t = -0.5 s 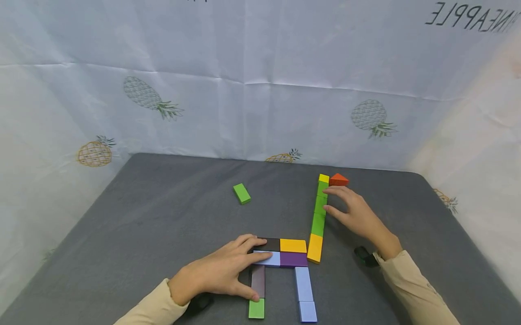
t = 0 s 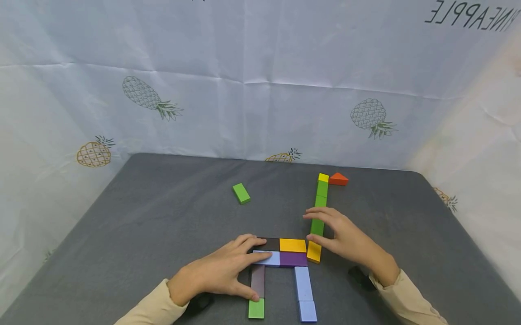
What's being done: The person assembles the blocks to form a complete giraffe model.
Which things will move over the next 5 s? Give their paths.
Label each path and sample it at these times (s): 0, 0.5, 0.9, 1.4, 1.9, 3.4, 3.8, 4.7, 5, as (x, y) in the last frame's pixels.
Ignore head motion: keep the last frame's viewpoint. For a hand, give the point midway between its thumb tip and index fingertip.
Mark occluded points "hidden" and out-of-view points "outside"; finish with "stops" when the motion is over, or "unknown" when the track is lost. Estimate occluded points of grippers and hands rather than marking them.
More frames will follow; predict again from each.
green rectangular block: (241, 193) (241, 193) (241, 193) (241, 193) (243, 193) (243, 201) (243, 214) (242, 239) (241, 244)
left hand: (267, 281) (266, 280) (255, 242) (242, 209) (244, 198) (244, 201) (244, 216) (242, 245) (243, 249)
right hand: (308, 231) (299, 263) (299, 269) stops

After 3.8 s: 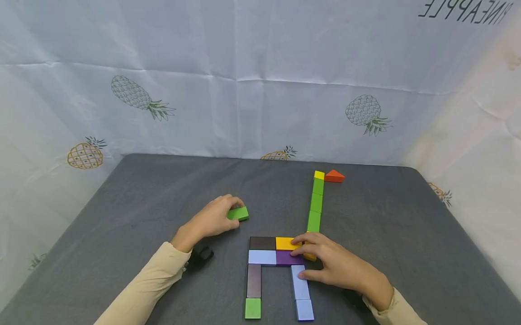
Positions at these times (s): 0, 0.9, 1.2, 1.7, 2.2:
green rectangular block: (238, 214) (236, 240) (236, 245) stops
left hand: (239, 216) (238, 246) (239, 250) stops

